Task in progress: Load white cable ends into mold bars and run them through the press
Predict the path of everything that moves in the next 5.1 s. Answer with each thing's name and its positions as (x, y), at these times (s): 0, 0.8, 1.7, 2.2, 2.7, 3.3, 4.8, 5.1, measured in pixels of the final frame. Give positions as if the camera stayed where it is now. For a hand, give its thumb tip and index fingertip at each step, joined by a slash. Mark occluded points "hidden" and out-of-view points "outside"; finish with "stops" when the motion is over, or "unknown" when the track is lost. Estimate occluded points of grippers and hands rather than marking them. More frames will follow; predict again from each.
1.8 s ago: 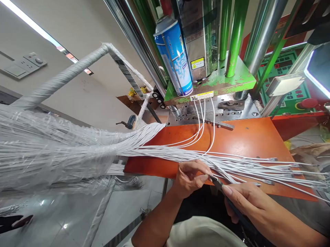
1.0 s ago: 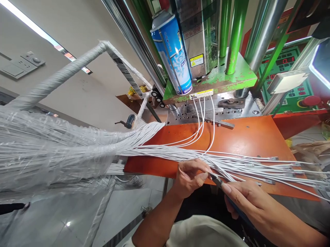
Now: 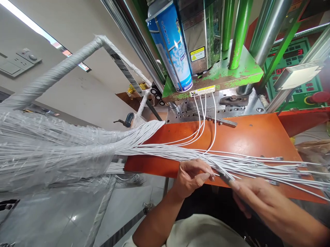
blue-handled cutting pliers: (237, 192) (263, 121) stops
steel mold bar: hidden hidden hidden (207, 96) (209, 88) (222, 123) (219, 136) (219, 136)
bunch of four white cables: (205, 120) (205, 120) (205, 120) (206, 111) (202, 103) (212, 154) (209, 153) (133, 98)
left hand: (211, 177)/(211, 176) (191, 143)/(191, 151) (197, 119)/(194, 122) (206, 96)/(210, 99) (202, 84)/(206, 92) (208, 157)/(220, 171) (214, 151)/(222, 169) (139, 99)/(150, 105)
right hand: (232, 183)/(247, 212) (218, 160)/(223, 152) (216, 140)/(219, 150) (213, 78)/(213, 83) (210, 74)/(211, 70) (238, 123)/(237, 127) unknown

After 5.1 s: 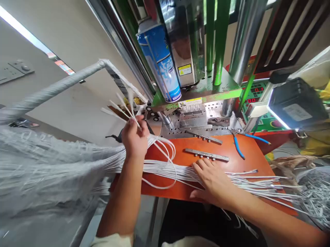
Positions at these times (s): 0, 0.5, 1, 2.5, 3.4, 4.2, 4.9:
steel mold bar: (207, 155) (192, 156) (198, 161) (205, 147) (202, 148) (204, 147) (204, 146)
left hand: (138, 121)/(148, 126) (189, 170)/(192, 158) (188, 171)/(188, 161) (206, 152)/(205, 159) (207, 154)/(205, 161) (204, 152)/(197, 160) (196, 147)/(195, 153)
right hand: (193, 192)/(193, 173) (193, 164)/(196, 172) (207, 169)/(218, 174) (215, 154)/(215, 156) (211, 157)/(210, 157) (211, 156)/(210, 154) (213, 154)/(212, 150)

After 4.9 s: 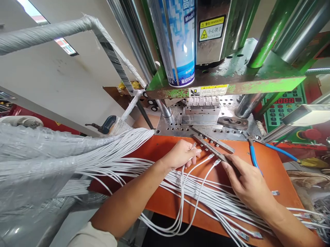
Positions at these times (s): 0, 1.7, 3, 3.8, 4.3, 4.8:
steel mold bar: (211, 150) (207, 154) (208, 106) (205, 105) hidden hidden
bunch of four white cables: (196, 168) (193, 173) (202, 129) stops
left hand: (202, 150)/(199, 158) (200, 147)/(196, 157) (206, 117)/(208, 114) (198, 115)/(203, 102) (137, 195)/(147, 182) (136, 195)/(147, 179)
right hand: (224, 165)/(222, 158) (220, 171)/(216, 163) (214, 95)/(212, 99) (213, 118)/(209, 105) unknown

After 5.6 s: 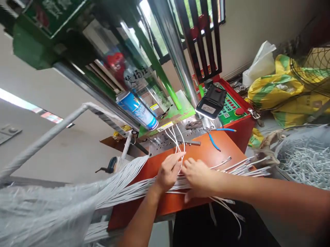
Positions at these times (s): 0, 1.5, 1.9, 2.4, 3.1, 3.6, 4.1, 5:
bunch of four white cables: hidden (206, 179) (189, 176) (178, 163) stops
left hand: (179, 165)/(184, 156) (208, 191)/(210, 197) (194, 155)/(198, 163) (186, 149)/(186, 155) (185, 148)/(186, 155) (185, 151)/(185, 157) (179, 147)/(182, 152) (182, 150)/(181, 155)
right hand: (188, 197)/(185, 174) (213, 167)/(221, 172) (189, 143)/(191, 151) (195, 147)/(196, 147) (193, 149)/(194, 150) (193, 149)/(194, 150) (194, 148)/(194, 148) (192, 151)/(191, 152)

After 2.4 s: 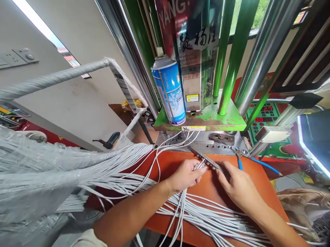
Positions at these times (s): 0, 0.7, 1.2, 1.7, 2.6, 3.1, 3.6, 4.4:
steel mold bar: (206, 159) (205, 160) (205, 160) (205, 159) (204, 163) (204, 164) (205, 162) (203, 167)
bunch of four white cables: (190, 180) (193, 185) (191, 182) (185, 182) (189, 189) (195, 204) (199, 192) (192, 193)
left hand: (208, 169)/(202, 174) (205, 166)/(202, 173) (201, 167)/(199, 174) (196, 160)/(196, 166) (199, 165)/(195, 170) (200, 165)/(197, 172) (194, 161)/(190, 165) (194, 158)/(188, 157)
right hand: (217, 169)/(216, 168) (214, 171)/(213, 171) (214, 172)/(213, 171) (215, 171)/(214, 169) (213, 175)/(209, 172) (215, 175)/(211, 172) (217, 174)/(215, 170) (213, 180)/(211, 178)

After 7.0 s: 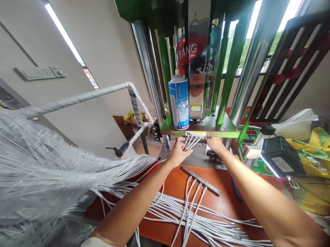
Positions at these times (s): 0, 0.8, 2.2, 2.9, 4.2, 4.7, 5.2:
steel mold bar: (199, 139) (211, 170) (204, 169) stops
steel mold bar: (201, 181) (201, 181) (201, 181) (201, 181) (206, 165) (200, 152) (195, 141)
bunch of four white cables: (189, 145) (206, 194) (216, 198) (224, 194) hidden hidden hidden
bunch of four white cables: (193, 197) (193, 197) (193, 197) (193, 197) (200, 188) (193, 152) (193, 161)
left hand: (192, 151)/(187, 142) (211, 191)/(212, 211) (224, 195)/(226, 218) (229, 196)/(224, 216) (201, 217)/(193, 213) (198, 155)/(193, 159) (193, 148)/(196, 141)
right hand: (202, 135)/(203, 132) (221, 167)/(221, 171) (260, 231)/(244, 206) (239, 180)/(234, 190) (219, 167)/(217, 170) unknown

